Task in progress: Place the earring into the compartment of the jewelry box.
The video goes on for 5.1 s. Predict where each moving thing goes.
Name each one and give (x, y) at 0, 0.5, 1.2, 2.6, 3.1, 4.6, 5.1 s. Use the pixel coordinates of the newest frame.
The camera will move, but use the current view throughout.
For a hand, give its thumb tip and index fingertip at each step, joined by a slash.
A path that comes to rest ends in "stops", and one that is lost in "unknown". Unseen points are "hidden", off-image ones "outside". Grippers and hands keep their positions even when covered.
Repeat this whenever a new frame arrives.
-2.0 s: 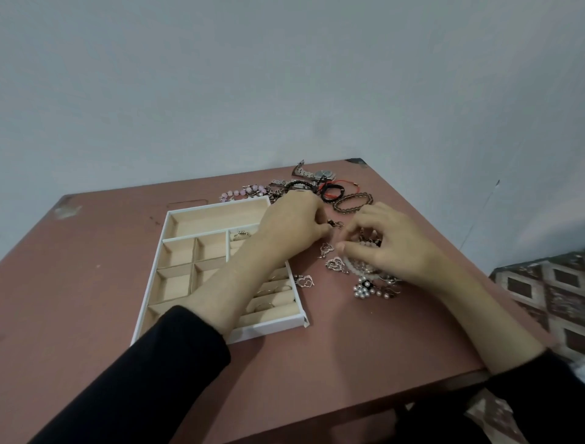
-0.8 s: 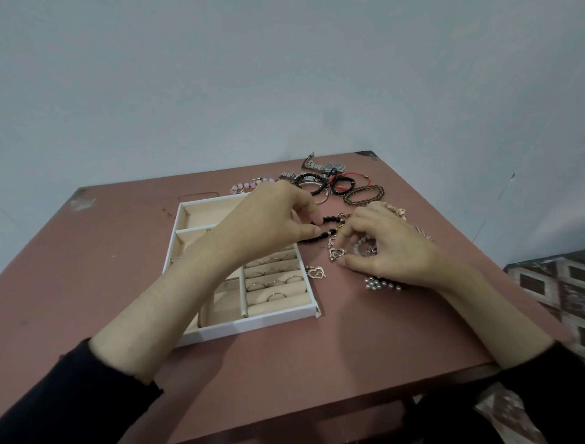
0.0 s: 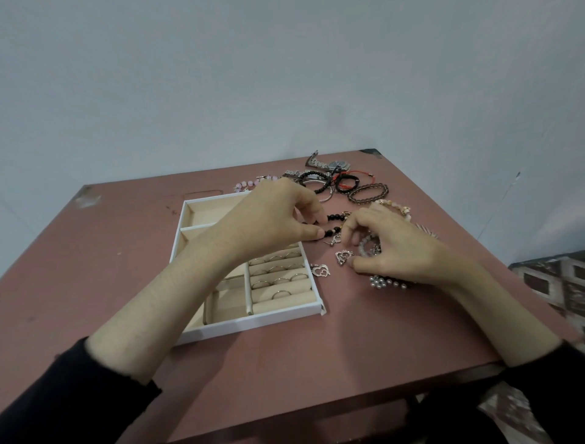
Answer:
silver heart earring: (320, 270) (320, 270) (320, 270) (331, 248) (205, 211) hidden (198, 246)
silver heart earring: hidden hidden (342, 238) (349, 220) (248, 194) (192, 236) (202, 244)
left hand: (328, 232)/(330, 221) (329, 239)/(333, 230) (329, 246)/(333, 237) (333, 242)/(341, 241) (207, 208)/(210, 197) (160, 212)/(176, 205) (156, 211)/(172, 204)
right hand: (343, 260)/(341, 249) (342, 263)/(339, 256) (346, 234)/(341, 235) (353, 216)/(349, 217) (247, 184)/(239, 187) (188, 223)/(180, 226) (190, 224)/(184, 229)

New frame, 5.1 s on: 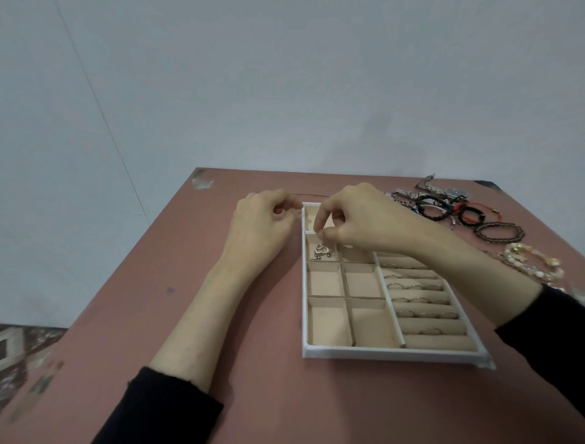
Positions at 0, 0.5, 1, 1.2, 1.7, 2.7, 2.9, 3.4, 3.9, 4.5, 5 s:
silver heart earring: (489, 305) (489, 305) (490, 302) (492, 302) (481, 250) (437, 224) (375, 210) (323, 234) (327, 255) hidden hidden
silver heart earring: (474, 281) (474, 281) (475, 279) (476, 278) (477, 277) (481, 254) (458, 227) (358, 201) (352, 207) (318, 244) (323, 251)
left hand: (290, 210)/(304, 205) (388, 221)/(395, 218) (499, 315)/(500, 297) (495, 310)/(493, 295) (489, 256)/(478, 250) (442, 227)/(437, 226) (379, 212)/(373, 211) (324, 227)/(327, 228) (327, 246)/(334, 248) (294, 214)/(311, 210) (299, 214)/(317, 210)
right hand: (322, 230)/(314, 233) (475, 233)/(473, 235) (498, 238)/(492, 240) (496, 241)/(488, 242) (476, 259)/(501, 272) (475, 241)/(478, 253) (457, 215)/(453, 223) (358, 195)/(355, 199) (352, 205)/(351, 211) (321, 236)/(312, 240) (344, 229)/(327, 229)

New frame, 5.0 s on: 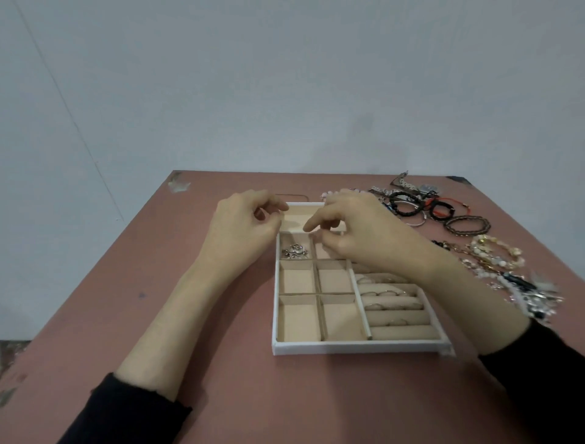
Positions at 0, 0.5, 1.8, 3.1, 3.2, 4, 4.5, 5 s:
crystal hoop earring: hidden hidden (474, 236) (434, 203) (430, 202) (299, 197) (301, 198) (302, 202)
thin hoop earring: (412, 235) (412, 235) (412, 235) (412, 235) (407, 233) (325, 242) (325, 249) (330, 253)
left hand: (272, 214)/(290, 210) (429, 240)/(432, 230) (464, 228)/(466, 227) (429, 194)/(430, 193) (426, 192)/(425, 192) (296, 189)/(295, 186) (298, 188)/(299, 187) (299, 196)/(299, 192)
right hand: (316, 227)/(300, 228) (479, 215)/(464, 210) (512, 239)/(491, 239) (413, 221)/(431, 231) (404, 230)/(425, 229) (316, 236)/(322, 243) (330, 239)/(328, 258) (331, 210)/(330, 216)

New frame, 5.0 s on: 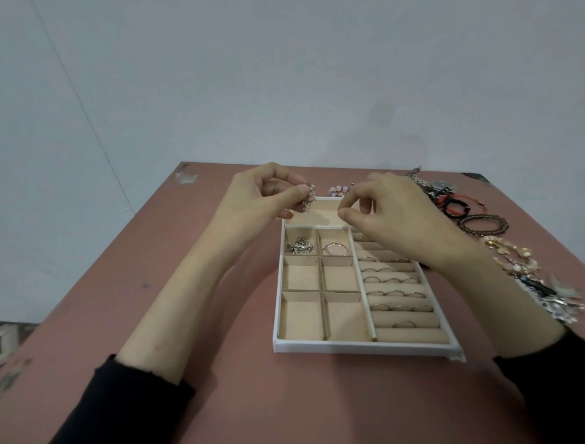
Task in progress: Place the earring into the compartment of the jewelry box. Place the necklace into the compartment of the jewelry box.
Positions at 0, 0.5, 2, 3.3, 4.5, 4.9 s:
crystal hoop earring: (308, 196) (306, 254) (301, 280) stops
pearl strand with black clover: hidden hidden (532, 339) (529, 294) (373, 165) (308, 198)
pearl strand with black clover: hidden hidden hidden (550, 323) (426, 153) (344, 220)
left hand: (305, 190)/(305, 186) (306, 251)/(310, 250) (540, 342)/(535, 338) (576, 250)/(573, 255) (386, 67)/(391, 72) (314, 109)/(318, 116)
right hand: (338, 205)/(337, 212) (393, 205)/(384, 207) (515, 235)/(505, 235) (554, 305)/(551, 306) (460, 72)/(469, 71) (350, 185)/(347, 183)

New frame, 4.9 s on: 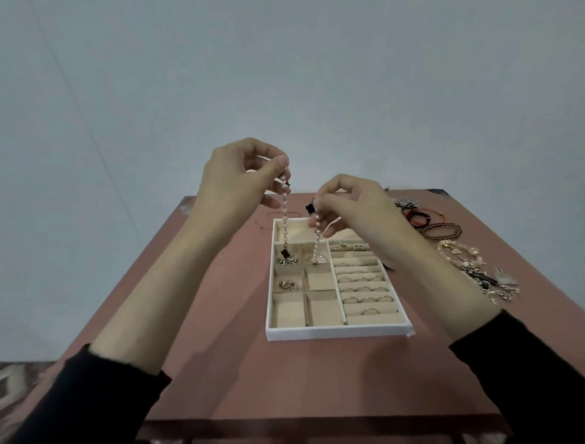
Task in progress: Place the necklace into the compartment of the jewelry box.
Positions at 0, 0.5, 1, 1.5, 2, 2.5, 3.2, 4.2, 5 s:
pearl strand with black clover: (285, 218) (288, 227) (291, 232) (308, 226) (327, 261) (319, 281) stops
pearl strand with black clover: (316, 233) (315, 276) (315, 279) (320, 282) stops
left hand: (284, 156)/(286, 160) (287, 170)/(289, 173) (292, 175)/(293, 179) (303, 168)/(306, 171) (327, 219)/(329, 221) (322, 266)/(330, 263) (484, 285)/(488, 282) (489, 304)/(487, 291) (491, 287)/(484, 286)
right hand: (317, 206)/(314, 205) (318, 268)/(314, 272) (305, 259)/(308, 264) (354, 226)/(347, 223) (375, 220)/(370, 216) (375, 221)/(369, 218) (501, 252)/(485, 245) (497, 249)/(484, 242) (494, 254)/(482, 248)

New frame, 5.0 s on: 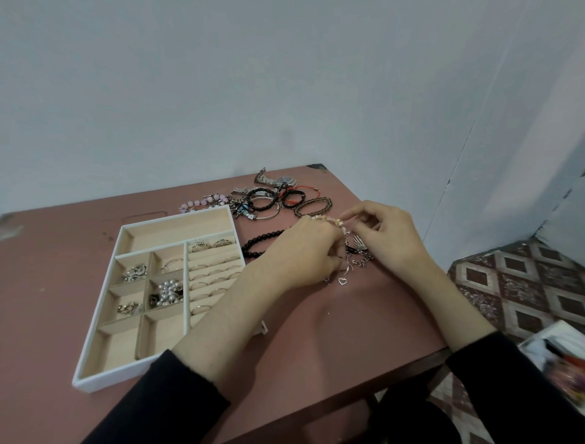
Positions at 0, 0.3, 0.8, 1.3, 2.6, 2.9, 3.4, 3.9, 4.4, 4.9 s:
thin silver dangle earring: (346, 268) (341, 239) (332, 200) (324, 195) (66, 216) (55, 243) (52, 246) (60, 243) (84, 247) (99, 256)
silver chain with black bar: (353, 251) (353, 251) (353, 251) (347, 243) (135, 181) (77, 214) (99, 334) (116, 348) stops
left hand: (348, 257)/(343, 257) (348, 227)/(342, 225) (331, 198)/(330, 199) (323, 192)/(321, 195) (71, 209)/(70, 214) (57, 240)/(57, 243) (58, 239)/(56, 244) (66, 234)/(65, 239) (85, 242)/(88, 241) (100, 244)/(95, 239)
right hand: (351, 223)/(337, 220) (357, 221)/(344, 217) (355, 265)/(355, 259) (347, 226)/(352, 224) (109, 79)/(71, 55) (39, 106)/outside (76, 273)/(44, 273) (110, 342)/(80, 348) (208, 223)/(183, 223) (230, 218)/(204, 219)

